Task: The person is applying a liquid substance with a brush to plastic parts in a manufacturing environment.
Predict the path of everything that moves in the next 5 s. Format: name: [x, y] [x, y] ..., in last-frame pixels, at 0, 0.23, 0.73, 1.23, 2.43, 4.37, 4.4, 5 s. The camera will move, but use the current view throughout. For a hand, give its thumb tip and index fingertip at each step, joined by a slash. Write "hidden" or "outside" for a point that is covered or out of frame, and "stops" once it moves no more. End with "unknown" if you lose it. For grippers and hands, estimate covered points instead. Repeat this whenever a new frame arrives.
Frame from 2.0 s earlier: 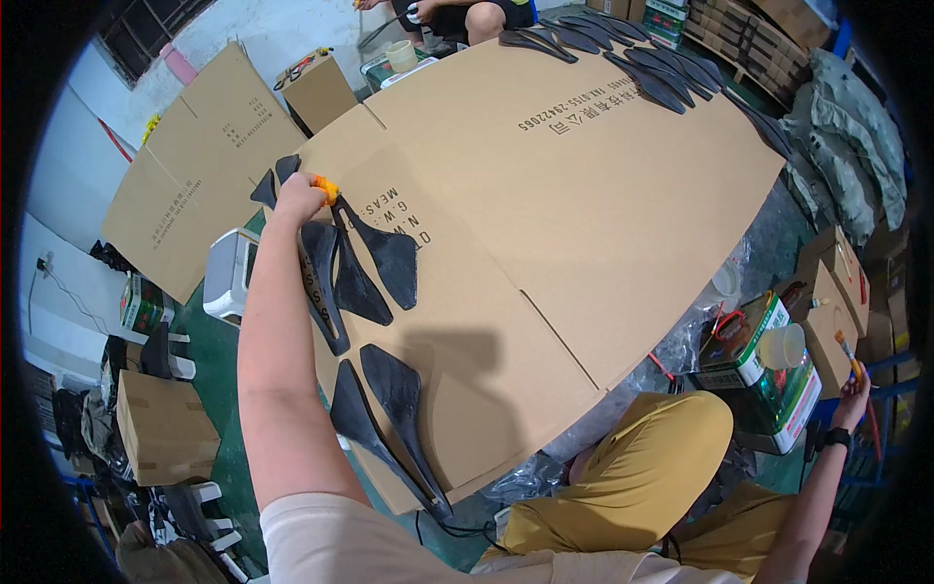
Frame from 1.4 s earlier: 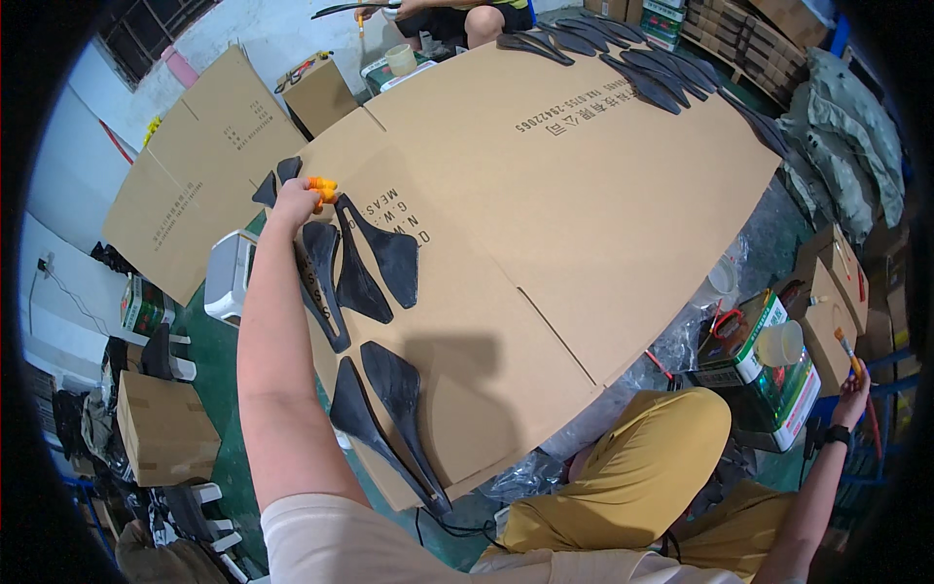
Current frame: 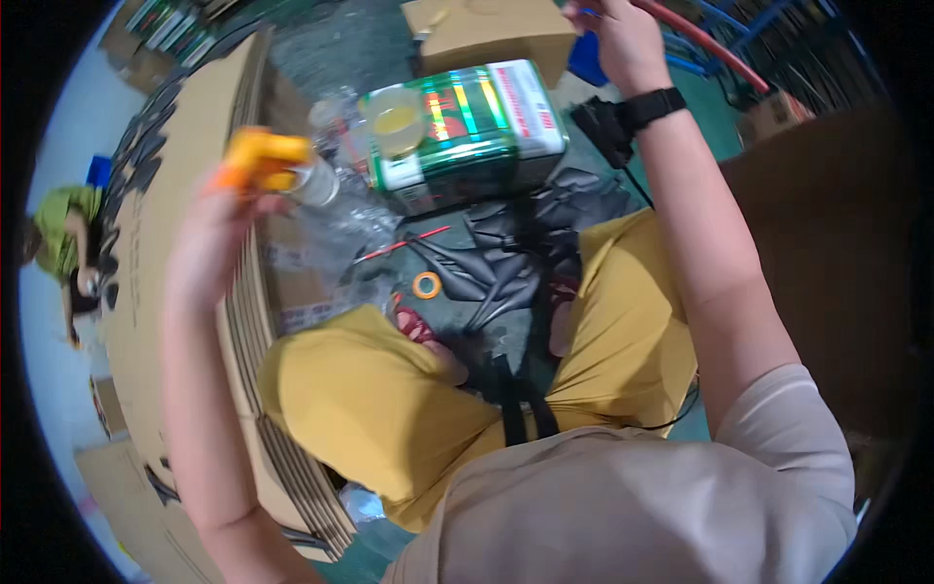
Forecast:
brush with red and yellow handle: [642, 7] [727, 63] [751, 79] [685, 62] [524, 58] [520, 71] [520, 72] [479, 81]
black two-winged plastic part: hidden hidden [522, 227] [513, 91] [441, 84] [442, 94] [442, 95] [420, 117]
left hand: [233, 182]/[262, 157] [493, 223]/[487, 226] [542, 255]/[530, 252] [449, 150]/[467, 152] [411, 135]/[393, 104] [441, 156]/[442, 113] [443, 158]/[441, 112] [423, 122]/[408, 97]
right hand: outside outside [718, 24]/[686, 8] [666, 14]/[634, 8] [461, 36]/[442, 41] [455, 43]/[449, 46] [457, 44]/[451, 46] [418, 64]/[415, 63]

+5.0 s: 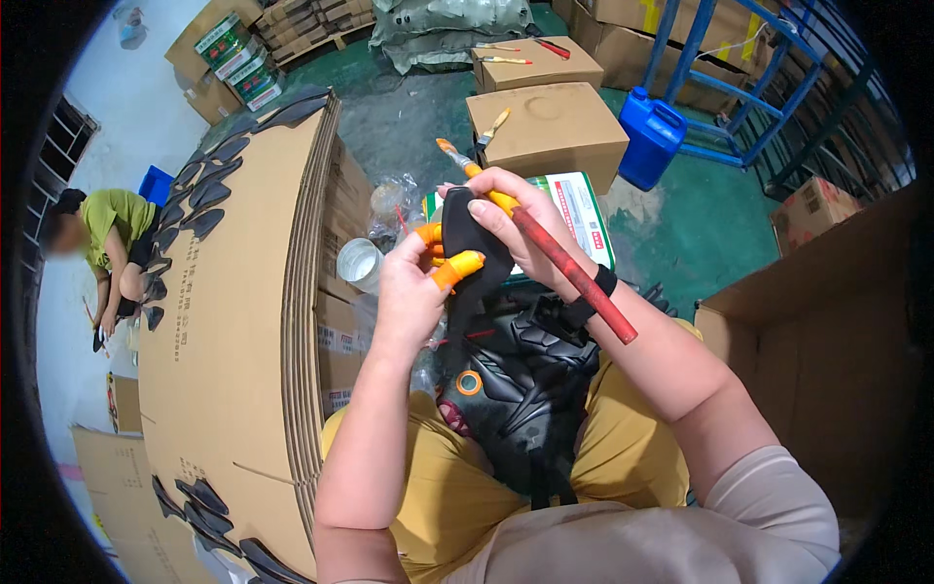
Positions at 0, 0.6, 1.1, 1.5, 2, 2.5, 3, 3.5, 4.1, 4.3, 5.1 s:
brush with red and yellow handle: [528, 226] [520, 147] [479, 172] [533, 126] [531, 135] [539, 126] [536, 128] [545, 121] [545, 118] [538, 129] [525, 121]
black two-winged plastic part: [471, 255] [394, 234] [383, 242] [396, 233] [410, 233] [404, 229] [401, 234] [402, 233] [400, 237] [395, 237] [379, 237]
left hand: [475, 259]/[461, 229] [398, 246]/[385, 219] [389, 248]/[379, 229] [400, 242]/[392, 222] [413, 240]/[405, 220] [409, 240]/[399, 220] [402, 233]/[385, 207] [388, 228]/[381, 200] [384, 227]/[380, 202] [377, 226]/[377, 203] [352, 221]/[356, 206]
right hand: [472, 206]/[470, 200] [485, 158]/[495, 172] [457, 199]/[473, 199] [499, 126]/[496, 145] [487, 141]/[490, 157] [507, 121]/[501, 142] [507, 114]/[501, 141] [514, 103]/[506, 123] [512, 100]/[500, 128] [505, 111]/[498, 138] [508, 101]/[488, 129]

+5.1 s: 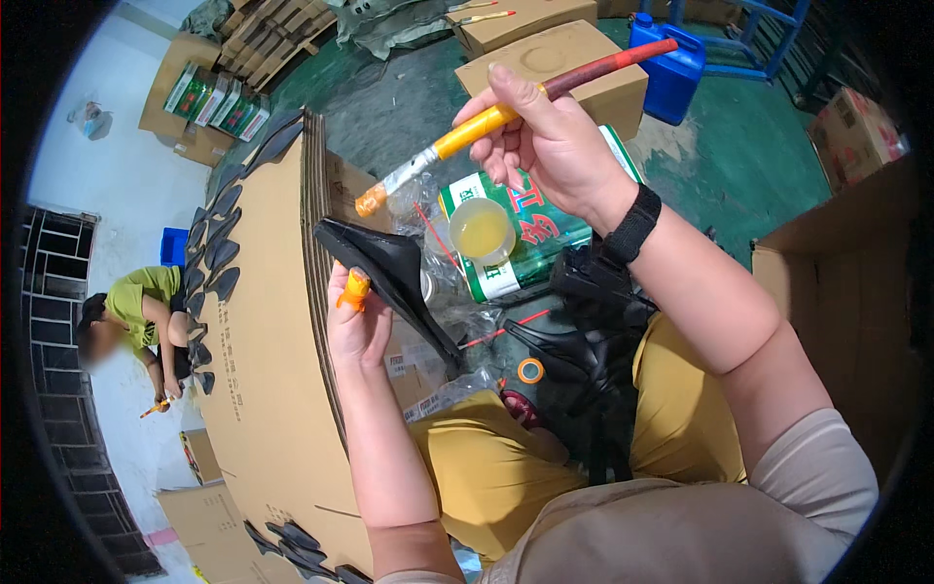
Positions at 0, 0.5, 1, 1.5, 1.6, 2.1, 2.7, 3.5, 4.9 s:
brush with red and yellow handle: [518, 105] [524, 132] [518, 145] [523, 143] [536, 114] [505, 158] [551, 98] [536, 131] [528, 153]
black two-winged plastic part: [391, 274] [399, 277] [396, 278] [382, 270] [385, 267] [392, 260] [416, 244] [404, 244] [365, 252]
left hand: [356, 269]/[357, 246] [359, 270]/[364, 242] [349, 264]/[360, 243] [335, 259]/[352, 238] [336, 255]/[353, 233] [342, 245]/[359, 225] [374, 229]/[393, 210] [359, 225]/[374, 203] [326, 230]/[344, 210]
right hand: [488, 86]/[473, 128] [459, 149]/[458, 172] [454, 159]/[454, 180] [467, 154]/[457, 169] [485, 124]/[475, 141] [484, 192]/[493, 191] [501, 105]/[495, 133] [482, 139]/[479, 166] [473, 171]/[470, 196]

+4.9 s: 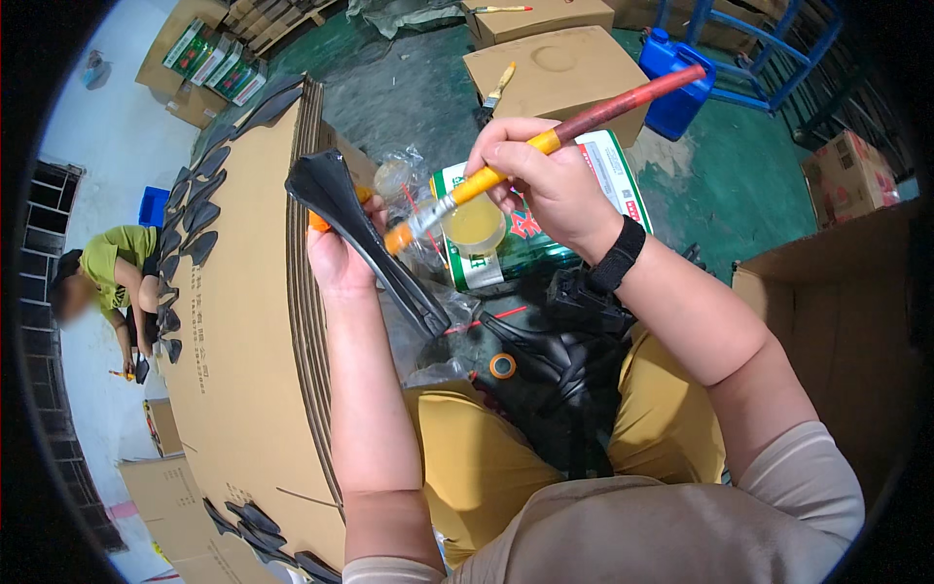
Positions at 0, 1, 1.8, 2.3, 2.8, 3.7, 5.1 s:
brush with red and yellow handle: [543, 143] [553, 143] [566, 142] [516, 162] [556, 118] [599, 101] [600, 109]
black two-winged plastic part: [355, 226] [314, 227] [319, 219] [298, 204] [328, 188] [386, 168] [316, 185]
left hand: [316, 199]/[338, 180] [261, 231]/[271, 221] [278, 226]/[281, 211] [258, 234]/[264, 212] [310, 232]/[293, 207] [357, 207]/[344, 172] [277, 231]/[286, 212]
right hand: [485, 153]/[478, 178] [509, 150]/[499, 168] [518, 160]/[500, 169] [486, 183]/[492, 186] [518, 134]/[513, 145] [553, 100]/[538, 115] [558, 96]/[541, 106]

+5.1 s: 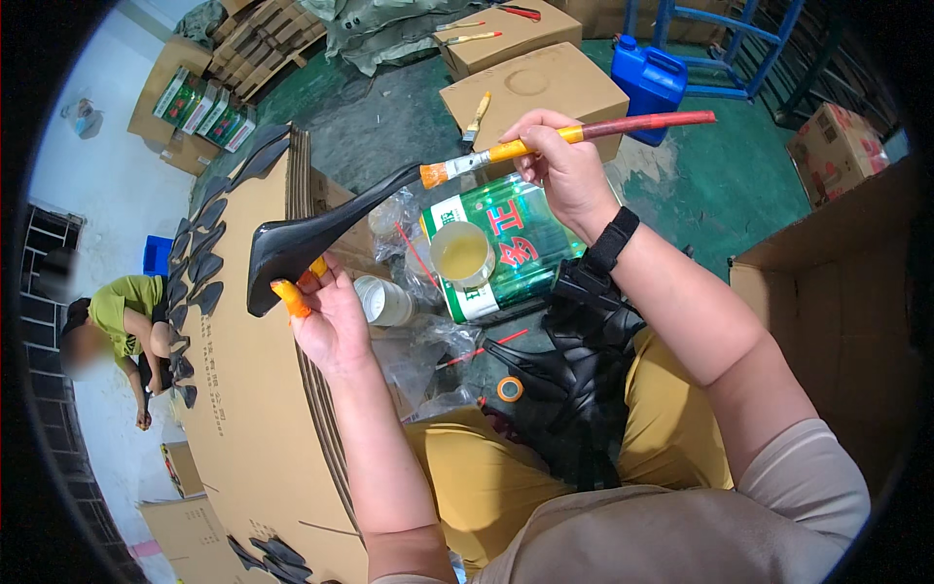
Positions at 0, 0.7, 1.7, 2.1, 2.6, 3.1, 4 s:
brush with red and yellow handle: [566, 136] [513, 231] [421, 211] [412, 281] [489, 169] [484, 182] [536, 116]
black two-winged plastic part: [309, 238] [353, 237] [398, 225] [387, 304] [348, 322] [323, 281] [399, 247]
left hand: [278, 284]/[284, 265] [362, 248]/[325, 233] [417, 281]/[358, 255] [382, 331]/[292, 273] [338, 340]/[307, 303] [313, 312]/[278, 291] [385, 275]/[359, 246]
right hand: [524, 129]/[509, 141] [447, 210]/[448, 211] [404, 222]/[435, 185] [394, 293]/[401, 248] [448, 184]/[461, 185] [461, 216]/[468, 216] [486, 120]/[486, 147]

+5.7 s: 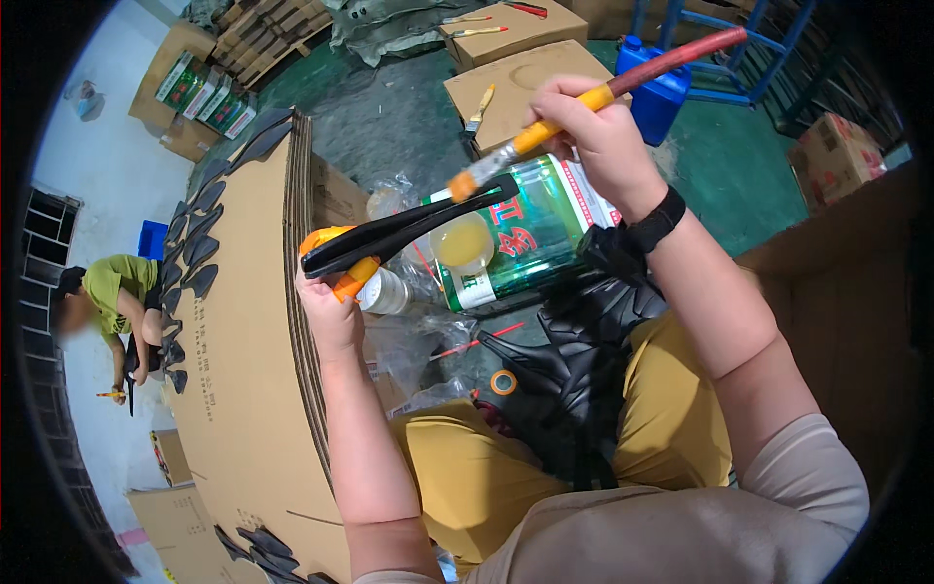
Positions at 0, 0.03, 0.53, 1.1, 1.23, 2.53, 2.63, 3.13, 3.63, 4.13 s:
brush with red and yellow handle: [591, 101] [585, 102] [588, 103] [605, 105] [603, 101] [523, 147] [548, 132] [548, 138] [551, 139] [598, 99]
black two-winged plastic part: [391, 234] [392, 234] [386, 240] [368, 242] [343, 239] [368, 227] [366, 228] [367, 230] [358, 235] [331, 256]
left hand: [365, 265]/[338, 230] [367, 265]/[339, 230] [359, 275]/[326, 237] [335, 280]/[302, 249] [312, 276]/[289, 249] [338, 244]/[335, 229] [335, 244]/[331, 230] [336, 244]/[334, 227] [322, 253]/[317, 231] [285, 286]/[273, 257]
right hand: [536, 103]/[535, 127] [531, 103]/[528, 128] [531, 106]/[527, 130] [556, 113]/[554, 130] [556, 114]/[553, 131] [469, 157]/[474, 167] [491, 144]/[496, 155] [492, 148]/[501, 161] [495, 151]/[501, 163] [555, 101]/[547, 122]

